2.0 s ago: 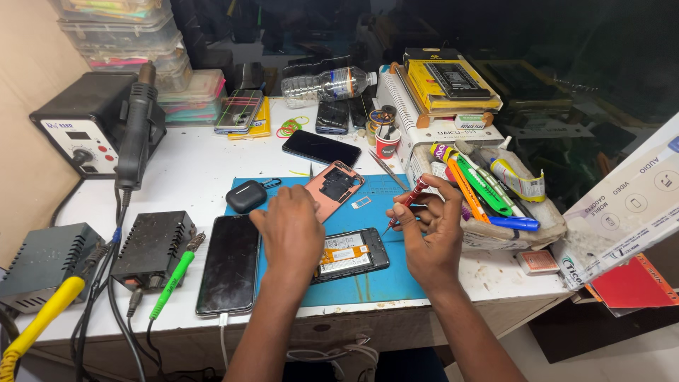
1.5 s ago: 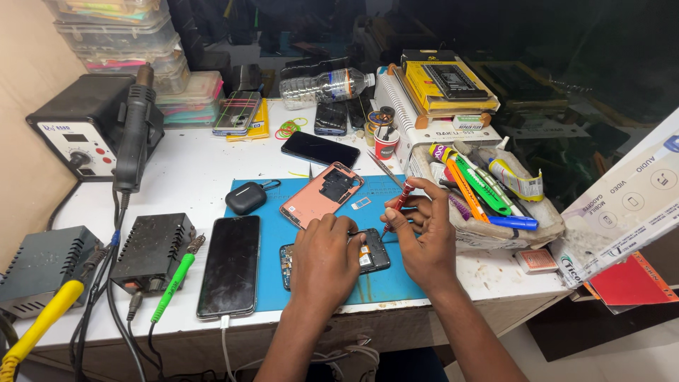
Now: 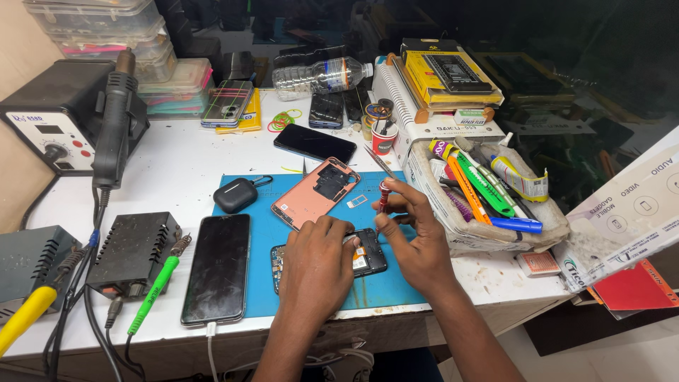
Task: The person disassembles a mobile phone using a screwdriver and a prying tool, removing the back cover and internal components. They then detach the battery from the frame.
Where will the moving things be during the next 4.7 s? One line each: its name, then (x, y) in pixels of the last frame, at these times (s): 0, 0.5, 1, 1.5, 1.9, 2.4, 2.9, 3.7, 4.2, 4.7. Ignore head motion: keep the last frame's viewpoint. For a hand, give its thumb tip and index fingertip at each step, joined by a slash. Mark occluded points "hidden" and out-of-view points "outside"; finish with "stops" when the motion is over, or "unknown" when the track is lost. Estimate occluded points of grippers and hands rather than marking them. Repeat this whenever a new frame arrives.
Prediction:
red precision screwdriver: (382, 205) (382, 205) (383, 202) (382, 204) (381, 205) (387, 209) (391, 210) (417, 202) (400, 207) (396, 211)
left hand: (356, 240)/(350, 233) (358, 241)/(349, 233) (359, 242)/(348, 233) (359, 242)/(348, 233) (359, 242)/(349, 233) (362, 243)/(356, 235) (381, 242)/(369, 239) (360, 233)/(360, 225) (335, 207)/(326, 200) (348, 222)/(338, 216)
right hand: (377, 221)/(388, 186) (383, 217)/(388, 182) (375, 220)/(389, 180) (370, 224)/(387, 179) (382, 218)/(386, 178) (375, 225)/(393, 187) (396, 211)/(403, 184) (410, 205)/(442, 174) (395, 213)/(411, 183) (394, 219)/(405, 188)

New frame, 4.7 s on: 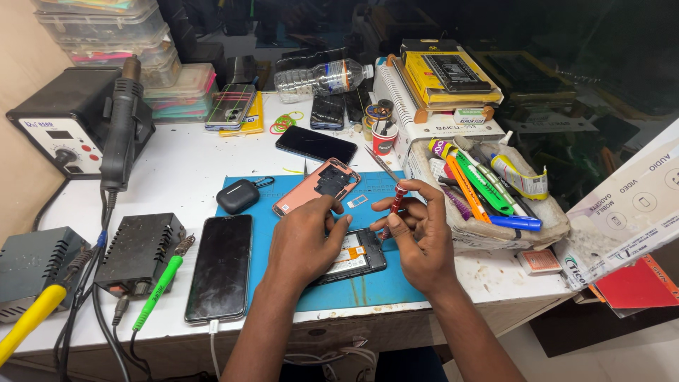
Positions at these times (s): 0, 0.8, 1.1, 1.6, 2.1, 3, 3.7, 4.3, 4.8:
red precision screwdriver: (394, 209) (385, 211) (385, 216) (386, 215) (388, 215) (393, 216) (388, 218) (393, 209) (413, 202)
left hand: (347, 220)/(337, 215) (340, 212)/(332, 213) (340, 211)/(331, 212) (359, 220)/(358, 222) (361, 227)/(362, 229) (360, 227)/(361, 231) (379, 250)/(373, 246) (374, 252)/(373, 243) (373, 264)/(370, 245)
right hand: (392, 216)/(402, 186) (382, 220)/(387, 187) (376, 226)/(389, 196) (379, 225)/(391, 194) (383, 220)/(392, 193) (400, 209)/(401, 192) (396, 212)/(396, 195) (383, 217)/(398, 187) (406, 202)/(435, 173)

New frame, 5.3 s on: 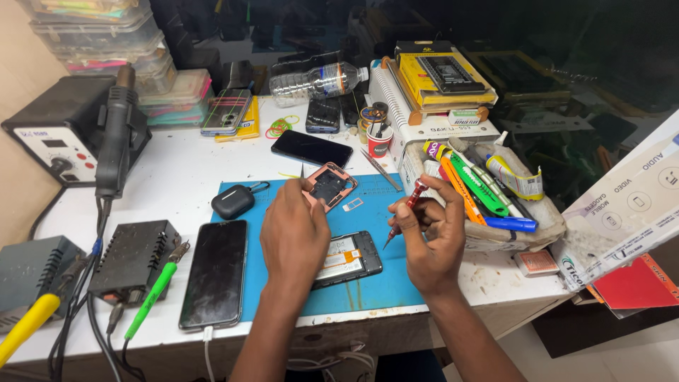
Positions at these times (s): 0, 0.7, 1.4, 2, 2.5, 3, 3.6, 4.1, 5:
red precision screwdriver: (406, 211) (382, 220) (376, 227) (375, 225) (370, 223) (369, 227) (376, 221) stops
left hand: (322, 202)/(311, 192) (351, 229)/(341, 231) (349, 226)/(341, 226) (348, 224)/(341, 226) (347, 225)/(341, 227) (348, 227)/(342, 228) (355, 243)/(352, 240) (363, 267)/(355, 264) (364, 269)/(356, 266)
right hand: (402, 208)/(425, 179) (376, 226)/(393, 196) (366, 240)/(384, 203) (358, 242)/(379, 198) (365, 240)/(377, 202) (372, 229)/(374, 198) (369, 233)/(381, 197) (364, 235)/(380, 197) (368, 233)/(388, 195)

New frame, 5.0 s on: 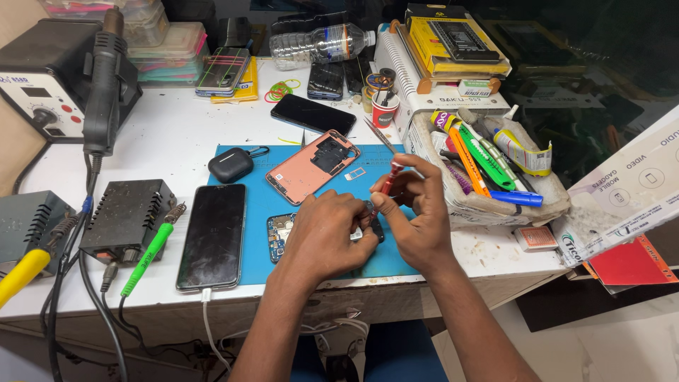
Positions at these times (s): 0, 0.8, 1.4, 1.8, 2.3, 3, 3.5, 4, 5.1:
red precision screwdriver: (387, 186) (409, 179) (387, 186) (384, 188) stops
left hand: (368, 234)/(359, 232) (352, 237)/(353, 214) (354, 197)/(342, 200) (357, 200)/(344, 199) (360, 202)/(344, 201) (359, 200)/(344, 201) (358, 199)/(344, 201) (358, 199)/(344, 201) (357, 195)/(359, 192)
right hand: (374, 198)/(397, 160) (399, 180)/(433, 148) (375, 199)/(395, 160) (373, 200)/(393, 164) (374, 201)/(392, 165) (363, 214)/(380, 172) (362, 217)/(377, 175) (367, 209)/(388, 172) (384, 191)/(388, 162)

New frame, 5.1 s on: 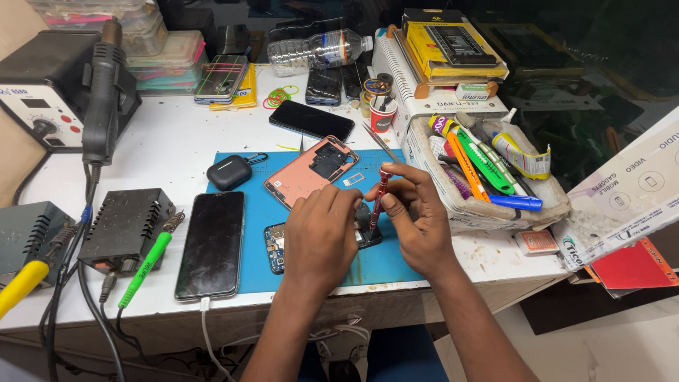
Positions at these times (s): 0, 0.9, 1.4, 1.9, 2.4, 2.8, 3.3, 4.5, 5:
red precision screwdriver: (379, 199) (378, 199) (374, 197) (406, 185) (406, 187) (398, 188) (392, 190) (385, 194) (383, 201)
left hand: (355, 204)/(357, 201) (375, 240)/(362, 236) (370, 241)/(363, 232) (366, 239)/(360, 238) (327, 187)/(322, 181) (365, 209)/(350, 203) (360, 213)/(350, 204) stops
right hand: (383, 200)/(387, 170) (383, 200)/(384, 170) (364, 215)/(378, 173) (400, 187)/(429, 152) (398, 188)/(425, 153) (389, 192)/(411, 161) (382, 195)/(402, 162) (369, 212)/(387, 177) (384, 201)/(385, 177)

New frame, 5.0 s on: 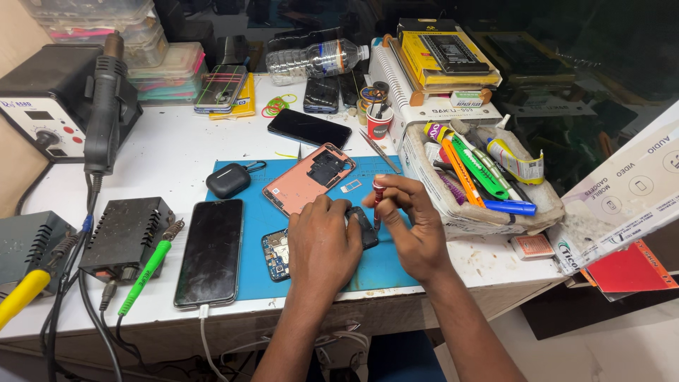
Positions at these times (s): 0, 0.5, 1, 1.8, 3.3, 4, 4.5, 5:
red precision screwdriver: (379, 206) (385, 201) (388, 208) (383, 194) (420, 192) (417, 195) (416, 185) (380, 166)
left hand: (354, 218)/(347, 209) (353, 219)/(356, 213) (363, 226)/(364, 221) (382, 241)/(373, 236) (388, 237)/(373, 239) (366, 224)/(363, 220) (307, 207)/(296, 192) (340, 245)/(313, 216)
right hand: (380, 206)/(381, 182) (374, 211)/(388, 183) (396, 196)/(396, 181) (375, 208)/(387, 178) (425, 187)/(443, 163) (425, 187)/(442, 163) (420, 186)/(446, 165) (379, 186)/(376, 176)

